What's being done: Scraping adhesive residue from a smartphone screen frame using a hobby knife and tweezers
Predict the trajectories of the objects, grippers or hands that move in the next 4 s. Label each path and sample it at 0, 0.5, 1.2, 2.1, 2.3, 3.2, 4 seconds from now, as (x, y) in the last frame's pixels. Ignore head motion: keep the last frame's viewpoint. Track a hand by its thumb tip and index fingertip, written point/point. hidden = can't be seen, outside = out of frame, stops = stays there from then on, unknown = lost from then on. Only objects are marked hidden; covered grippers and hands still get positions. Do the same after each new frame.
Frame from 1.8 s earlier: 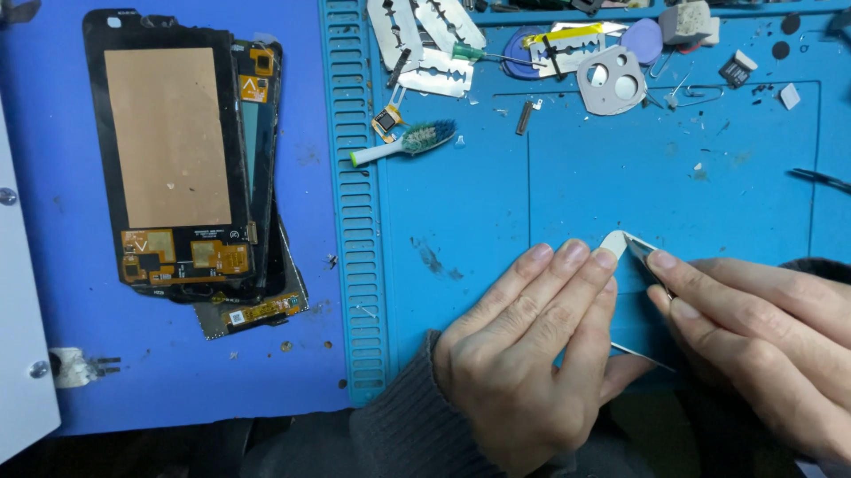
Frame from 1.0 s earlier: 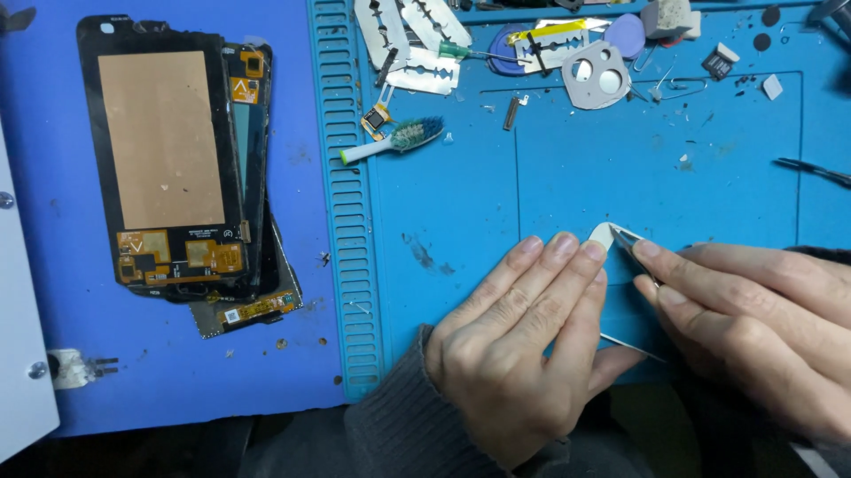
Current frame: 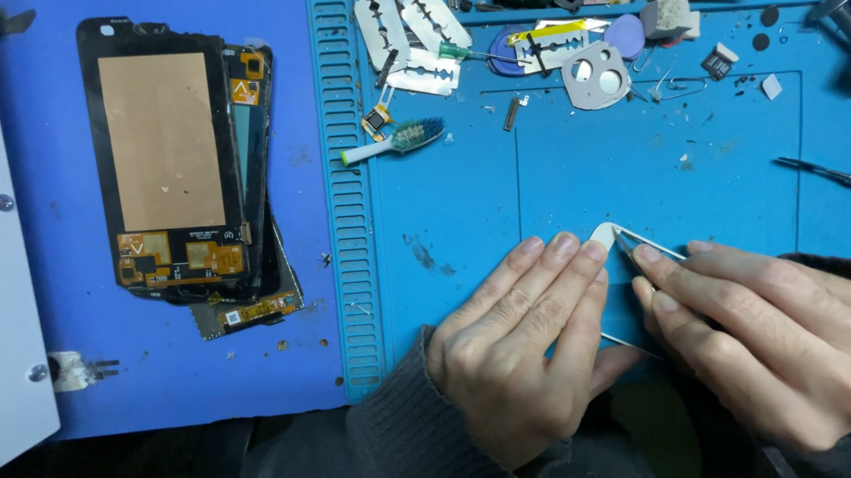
white smartphone screen frame: (652, 323) (648, 322) (650, 327) (655, 331) (663, 334) (711, 317) (713, 334)
metal tweezers: (633, 252) (625, 255) (633, 260) (646, 270) (663, 271) outside (793, 220)
left hand: (645, 361)/(610, 270) (641, 361)/(608, 271) (646, 365)/(608, 273) (657, 369)/(616, 276) (658, 370)/(617, 278) (685, 355)/(632, 279) (691, 344)/(642, 284)
right hand: (664, 341)/(644, 291) (659, 346)/(643, 293) (664, 344)/(643, 292) (675, 348)/(650, 295) (671, 342)/(655, 295) outside outside/(837, 264)

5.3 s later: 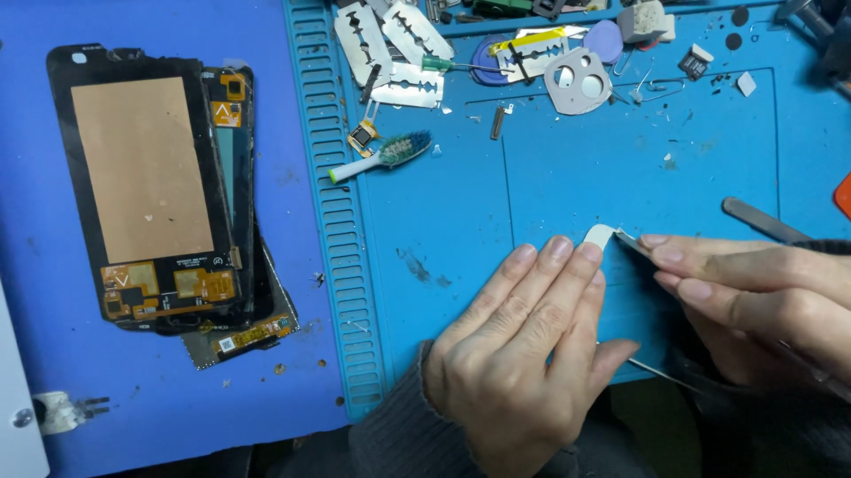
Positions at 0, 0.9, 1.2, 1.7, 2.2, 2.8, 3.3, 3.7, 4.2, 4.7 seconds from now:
white smartphone screen frame: (658, 323) (653, 320) (651, 320) (650, 320) (652, 323) (668, 346) (636, 383) (637, 378) (614, 370) (613, 359)
metal hobby knife: (738, 315) (735, 306) (733, 309) (730, 311) (740, 309) outside outside outside outside (839, 290)
left hand: (648, 343)/(604, 274) (642, 347)/(600, 273) (640, 347)/(598, 273) (640, 347)/(600, 273) (652, 356)/(601, 270) (680, 404)/(583, 356) outside/(666, 286) outside/(689, 294) outside/(720, 339) (668, 382)/(682, 325)
right hand: (714, 369)/(671, 290) (706, 341)/(649, 293) (708, 330)/(642, 284) (717, 334)/(640, 285) (698, 330)/(646, 290) (718, 326)/(722, 344) (725, 411)/(723, 402) (692, 433)/(692, 393) (673, 421)/(691, 410) (733, 258)/(784, 285)

